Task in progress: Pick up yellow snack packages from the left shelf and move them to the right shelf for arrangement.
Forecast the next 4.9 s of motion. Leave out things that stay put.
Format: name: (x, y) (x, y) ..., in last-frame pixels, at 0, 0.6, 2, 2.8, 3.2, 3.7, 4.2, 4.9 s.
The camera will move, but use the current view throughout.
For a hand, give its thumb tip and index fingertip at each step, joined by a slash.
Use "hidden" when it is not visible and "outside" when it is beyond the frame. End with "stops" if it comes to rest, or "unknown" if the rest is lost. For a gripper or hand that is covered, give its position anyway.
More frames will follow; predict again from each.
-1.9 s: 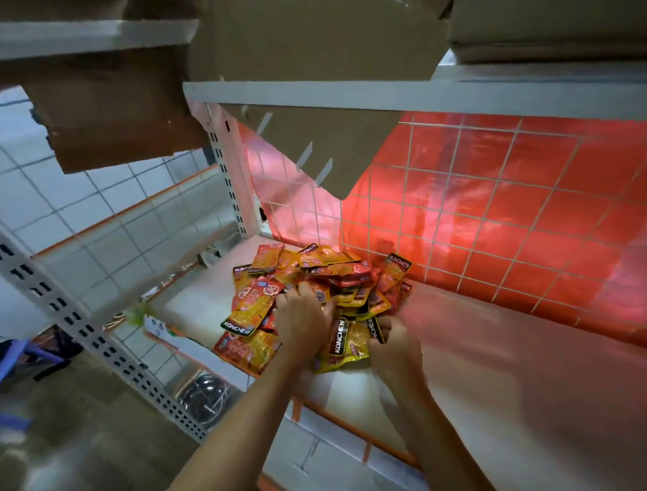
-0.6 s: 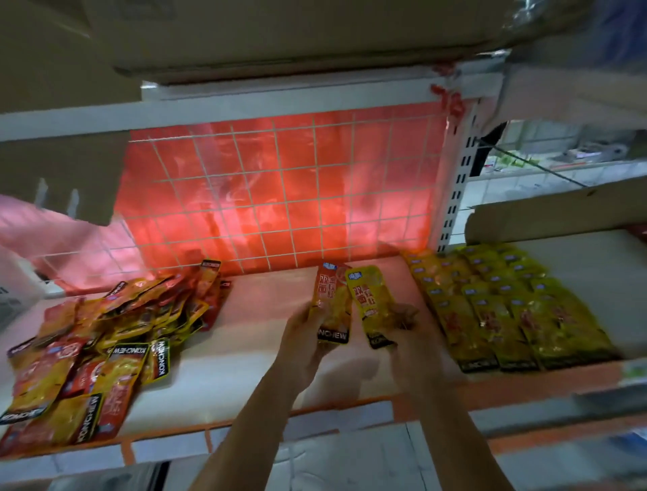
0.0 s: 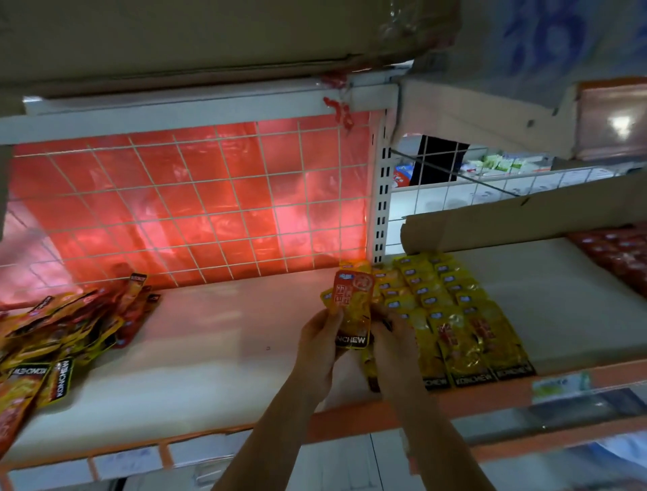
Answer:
yellow snack packet: (332, 299) (374, 356) (323, 296) (326, 273) (329, 285) stops
red snack packet: (353, 308) (438, 316) (404, 321) (406, 314) (482, 295) outside outside (610, 242)
left hand: (343, 309)/(354, 312) (378, 362)/(365, 339) (326, 303)/(312, 283) (351, 294)/(348, 280) (446, 292)/(437, 279) (619, 295)/(604, 286) (620, 286)/(597, 255) (583, 262)/(573, 258)
right hand: (367, 317)/(357, 307) (432, 309)/(438, 317) (412, 312)/(413, 317) (412, 315)/(415, 305) (482, 295)/(481, 285) (636, 291)/outside (643, 280)/(634, 277) (637, 270)/(622, 260)

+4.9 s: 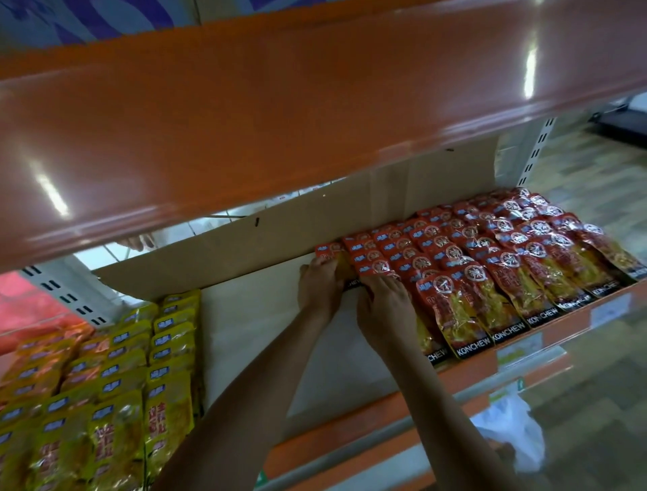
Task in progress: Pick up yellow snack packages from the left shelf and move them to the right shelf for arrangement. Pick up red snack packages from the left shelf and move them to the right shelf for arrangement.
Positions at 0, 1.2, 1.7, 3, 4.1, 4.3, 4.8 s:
red snack packet: hidden hidden hidden outside outside (103, 393) (244, 335)
red snack packet: hidden hidden hidden outside (74, 378) (135, 382) (292, 331)
left hand: (344, 277)/(341, 272) outside/(2, 392) outside outside outside/(7, 402) (122, 404)/(119, 388) (236, 333)/(246, 328)
right hand: (367, 292)/(360, 279) (36, 420)/(31, 382) outside outside (75, 433)/(55, 392) (112, 395)/(132, 381) (275, 332)/(264, 351)

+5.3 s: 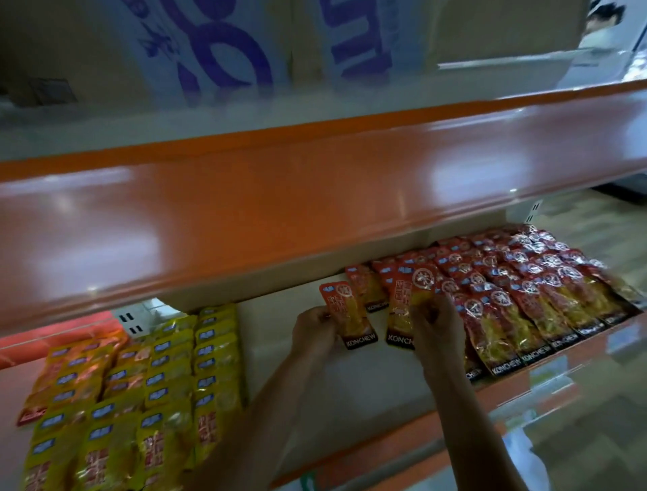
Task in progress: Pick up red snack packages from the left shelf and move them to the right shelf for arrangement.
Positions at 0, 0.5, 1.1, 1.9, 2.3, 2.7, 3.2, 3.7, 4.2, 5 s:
red snack packet: (348, 314) (370, 290) (375, 272) (375, 272) (375, 272) (375, 272) hidden hidden hidden hidden
red snack packet: (409, 306) (433, 286) (410, 281) (381, 302) (380, 304) (373, 292) stops
left hand: (341, 314)/(349, 318) (364, 292)/(363, 290) (405, 268)/(390, 260) (378, 292)/(360, 290) (373, 296)/(345, 292) (364, 300)/(344, 289) (160, 439)/(147, 421) outside outside outside
right hand: (415, 306)/(413, 303) (443, 280)/(439, 275) (418, 279)/(415, 276) (413, 287)/(406, 269) (413, 287)/(406, 270) (393, 299)/(385, 284) (190, 448)/(182, 422) outside outside outside

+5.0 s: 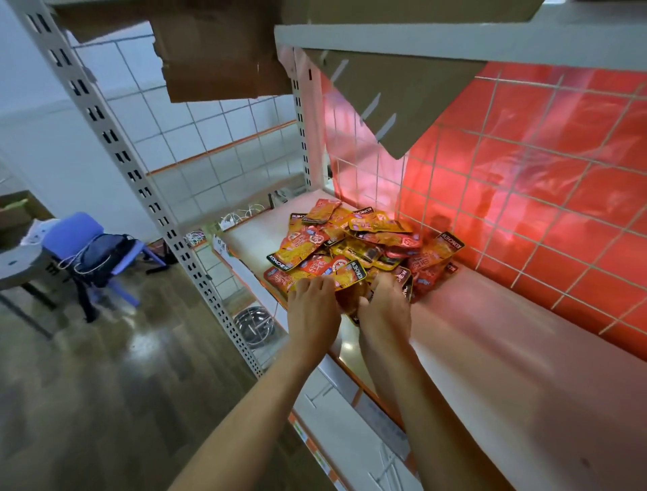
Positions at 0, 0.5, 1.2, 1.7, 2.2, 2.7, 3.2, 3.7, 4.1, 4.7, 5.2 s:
red snack packet: (341, 276) (398, 325) outside hidden hidden hidden hidden hidden hidden hidden hidden
red snack packet: (396, 281) (446, 340) outside hidden hidden hidden hidden hidden hidden hidden hidden
left hand: (330, 309)/(329, 295) (378, 330)/(398, 313) outside outside unknown
right hand: (362, 297)/(375, 285) (434, 350)/(460, 316) outside unknown

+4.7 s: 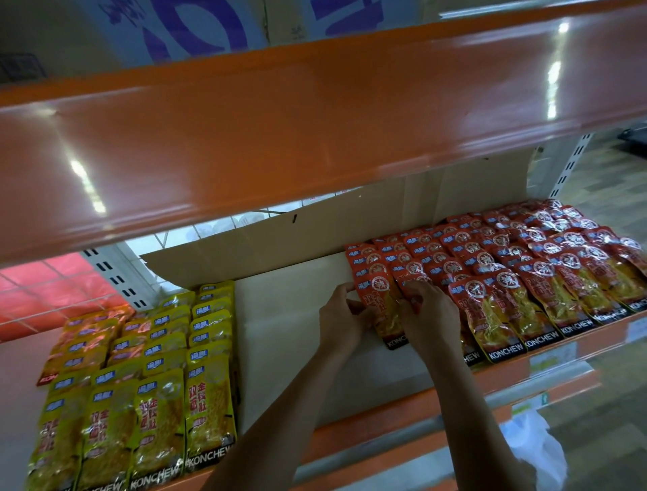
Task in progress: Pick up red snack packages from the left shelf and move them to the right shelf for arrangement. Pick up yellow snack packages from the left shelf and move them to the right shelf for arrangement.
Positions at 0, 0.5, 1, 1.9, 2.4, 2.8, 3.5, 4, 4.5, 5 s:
yellow snack packet: hidden hidden hidden outside outside outside outside outside outside (34, 373)
yellow snack packet: hidden hidden hidden hidden outside outside outside outside (13, 393) (79, 369)
left hand: (379, 304)/(359, 283) (379, 303)/(355, 283) (311, 308)/(308, 291) outside outside outside outside outside outside (36, 373)/(38, 349)
right hand: (397, 298)/(402, 286) (396, 295)/(399, 286) (322, 313)/(320, 290) outside outside outside outside outside (20, 391)/(48, 355) (78, 363)/(97, 335)

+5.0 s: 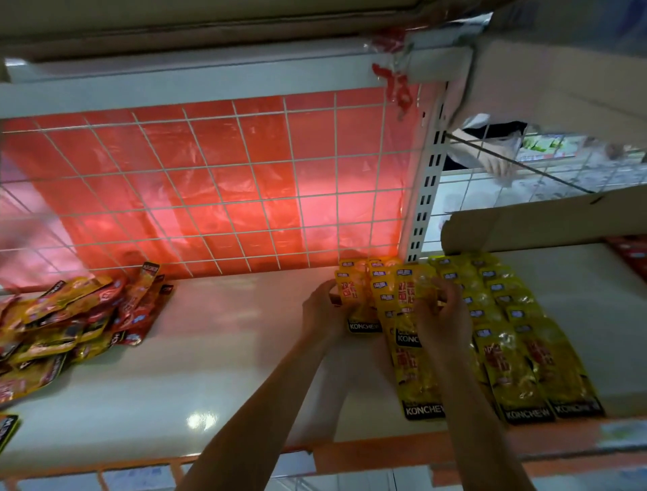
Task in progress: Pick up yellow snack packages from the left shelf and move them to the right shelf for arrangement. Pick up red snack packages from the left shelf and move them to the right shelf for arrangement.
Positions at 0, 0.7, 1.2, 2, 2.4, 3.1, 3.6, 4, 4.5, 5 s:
yellow snack packet: (357, 301) (357, 293) (356, 284) (353, 270) (353, 270) hidden hidden hidden hidden hidden
yellow snack packet: (414, 304) (409, 305) (357, 299) (358, 306) (351, 296) (351, 296) (351, 296) (351, 296) (351, 296) hidden
red snack packet: (139, 285) (139, 285) (139, 285) (139, 285) (139, 285) (139, 285) (142, 280) (155, 287) (216, 317) (305, 304)
red snack packet: (143, 306) (143, 306) (143, 306) (143, 306) (143, 306) (143, 306) (158, 298) (172, 312) (243, 328) (359, 339)
left hand: (358, 300)/(344, 280) (354, 290)/(347, 274) (357, 295)/(338, 270) (356, 296)/(337, 287) (335, 297)/(319, 287) (131, 330)/(122, 325) (139, 297)/(135, 289) (138, 305)/(141, 294) (208, 311)/(198, 310) (293, 314)/(254, 263)
right hand: (422, 298)/(430, 278) (414, 298)/(427, 274) (380, 296)/(386, 274) (379, 301)/(383, 287) (353, 309)/(353, 292) (152, 324)/(163, 309) (146, 302)/(158, 306) (187, 319)/(176, 303) (258, 347)/(230, 329) (371, 328)/(363, 327)

